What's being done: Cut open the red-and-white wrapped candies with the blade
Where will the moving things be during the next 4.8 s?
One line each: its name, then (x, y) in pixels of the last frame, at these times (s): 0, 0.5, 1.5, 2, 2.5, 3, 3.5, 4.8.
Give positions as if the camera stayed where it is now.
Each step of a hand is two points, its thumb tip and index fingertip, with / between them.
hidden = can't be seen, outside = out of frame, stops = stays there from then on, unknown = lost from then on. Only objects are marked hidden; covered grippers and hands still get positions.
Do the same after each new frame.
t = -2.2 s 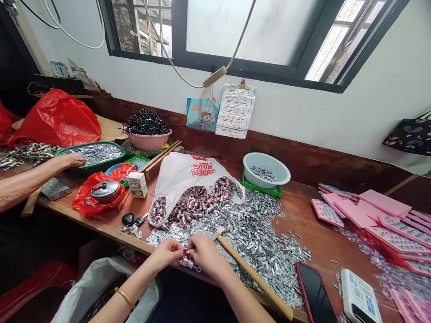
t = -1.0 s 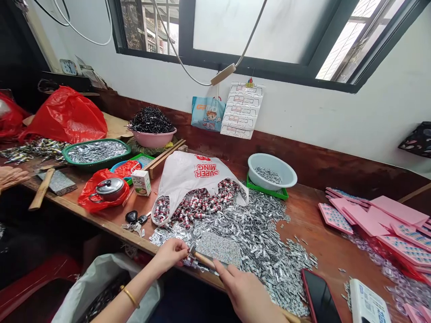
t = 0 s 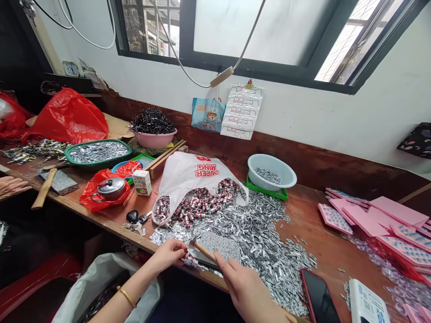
wooden-handled hammer: (232, 272) (234, 275) (250, 246) stops
red-and-white wrapped piece: (190, 261) (190, 258) (217, 266) (191, 287) hidden hidden hidden hidden
left hand: (190, 252)/(189, 255) (190, 251)/(189, 254) (208, 261)/(211, 262) (190, 267)/(189, 270) unknown
right hand: (227, 273)/(212, 253) (228, 273)/(214, 254) (229, 263)/(232, 286) (226, 266)/(224, 289) (230, 265)/(228, 277) (257, 232)/(250, 230) (250, 233)/(247, 235) (216, 256)/(211, 258)

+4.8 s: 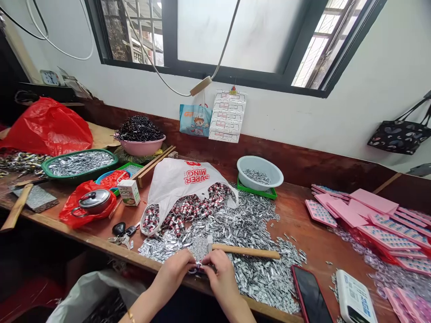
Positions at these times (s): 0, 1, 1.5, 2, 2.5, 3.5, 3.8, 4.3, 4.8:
red-and-white wrapped piece: (198, 266) (195, 266) (202, 271) (204, 276) (196, 275) (181, 269) (181, 271) stops
left hand: (192, 263)/(194, 270) (193, 264)/(193, 272) (197, 268)/(197, 277) (199, 275)/(204, 274) (194, 268)/(195, 269) (183, 261)/(180, 263) (182, 262)/(180, 264) stops
right hand: (208, 265)/(203, 268) (203, 264)/(197, 264) (203, 269)/(203, 266) (208, 273)/(203, 274) (232, 229)/(234, 232) (183, 258)/(188, 258) (185, 253)/(188, 255) (190, 260)/(181, 269) (190, 261)/(183, 268)

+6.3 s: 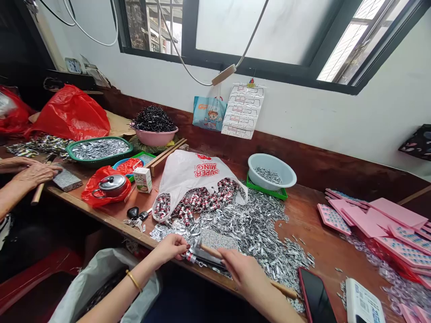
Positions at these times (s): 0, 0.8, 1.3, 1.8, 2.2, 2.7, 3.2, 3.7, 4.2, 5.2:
wooden-handled hammer: (242, 267) (236, 271) (236, 270) (250, 261) stops
red-and-white wrapped piece: (190, 256) (188, 257) (189, 256) (200, 245) (202, 246) (202, 247) (203, 250) (202, 251) (205, 257) (206, 267)
left hand: (192, 249)/(187, 250) (191, 250)/(187, 253) (190, 250)/(188, 253) (195, 239)/(200, 239) (195, 244)/(202, 245) (199, 244)/(202, 248) (197, 249)/(198, 254) (199, 249)/(203, 252) (202, 251)/(205, 253) (207, 260)/(207, 263)
right hand: (227, 259)/(219, 252) (220, 266)/(209, 252) (219, 263)/(208, 249) (239, 249)/(232, 237) (245, 227)/(244, 229) (244, 229)/(239, 229) (208, 248)/(203, 251) (210, 251)/(204, 254) (203, 259)/(202, 254) (219, 254)/(217, 258)

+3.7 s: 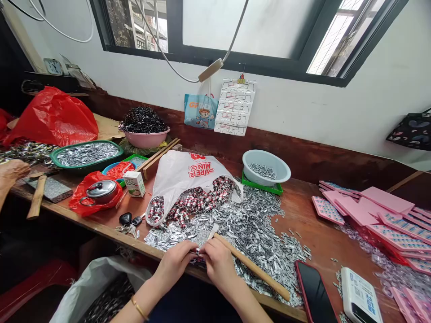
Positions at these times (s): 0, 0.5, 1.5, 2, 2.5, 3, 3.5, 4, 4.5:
wooden-handled hammer: (249, 264) (249, 264) (249, 264) (249, 264) (249, 264) (249, 264) (249, 264) (247, 267) (230, 281)
red-and-white wrapped piece: (198, 254) (201, 260) (203, 271) (186, 261) (185, 261) (185, 259) (185, 258) (186, 261) (185, 262)
left hand: (195, 252)/(200, 255) (197, 255)/(201, 256) (203, 263)/(203, 266) (189, 252)/(185, 257) (186, 250)/(180, 256) stops
right hand: (206, 253)/(200, 257) (200, 262)/(198, 257) (216, 256)/(214, 260) (241, 230)/(238, 234) (210, 256)/(209, 252) (191, 253)/(188, 255) (192, 252)/(189, 249) (227, 250)/(224, 243) (224, 269)/(209, 253)

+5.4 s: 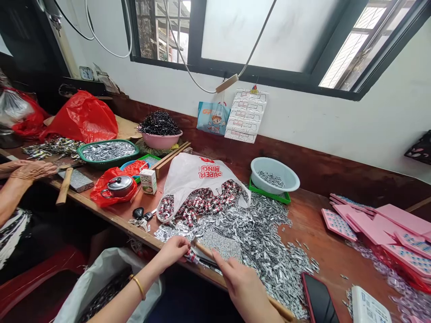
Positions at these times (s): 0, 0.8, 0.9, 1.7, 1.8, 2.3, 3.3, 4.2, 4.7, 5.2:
wooden-handled hammer: (237, 274) (246, 265) (249, 262) (251, 243) stops
red-and-white wrapped piece: (191, 257) (201, 246) (203, 246) (208, 249) (207, 249) (208, 255) (209, 255) (216, 260) (202, 258) (194, 251)
left hand: (193, 250)/(189, 252) (195, 242)/(201, 246) (198, 243)/(205, 245) (206, 244)/(207, 248) (205, 245)/(207, 249) (204, 252)/(203, 256) (205, 248)/(210, 251) (215, 253)/(215, 259) (201, 251)/(201, 251) (195, 245)/(192, 248)
right hand: (227, 271)/(212, 252) (246, 268)/(230, 246) (247, 256)/(237, 241) (251, 228)/(252, 232) (247, 226)/(246, 231) (214, 249)/(215, 249) (213, 259)/(209, 253) (222, 258)/(217, 259) (251, 230)/(247, 231) (245, 232)/(243, 235)

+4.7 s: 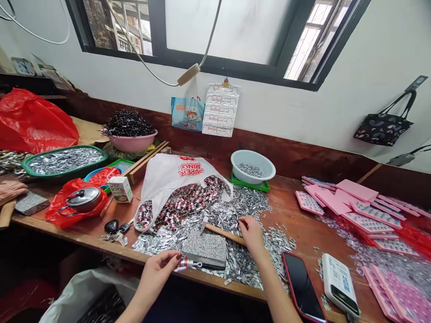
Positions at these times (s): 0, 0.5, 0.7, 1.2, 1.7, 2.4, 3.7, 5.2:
wooden-handled hammer: (232, 237) (232, 237) (232, 237) (232, 237) (232, 237) (236, 237) (224, 274) (237, 267)
red-and-white wrapped piece: (186, 264) (178, 259) (175, 262) (174, 263) (175, 264) (179, 265) (178, 265) hidden
left hand: (183, 257)/(185, 257) (178, 252)/(176, 255) (176, 253)/(174, 258) (175, 256)/(172, 265) (178, 256)/(174, 264) stops
right hand: (234, 225)/(230, 226) (228, 228)/(228, 231) (205, 245)/(204, 248) (181, 257)/(177, 261) (184, 266)/(178, 263) (234, 235)/(229, 235) (219, 274)/(200, 257) (241, 229)/(240, 233)

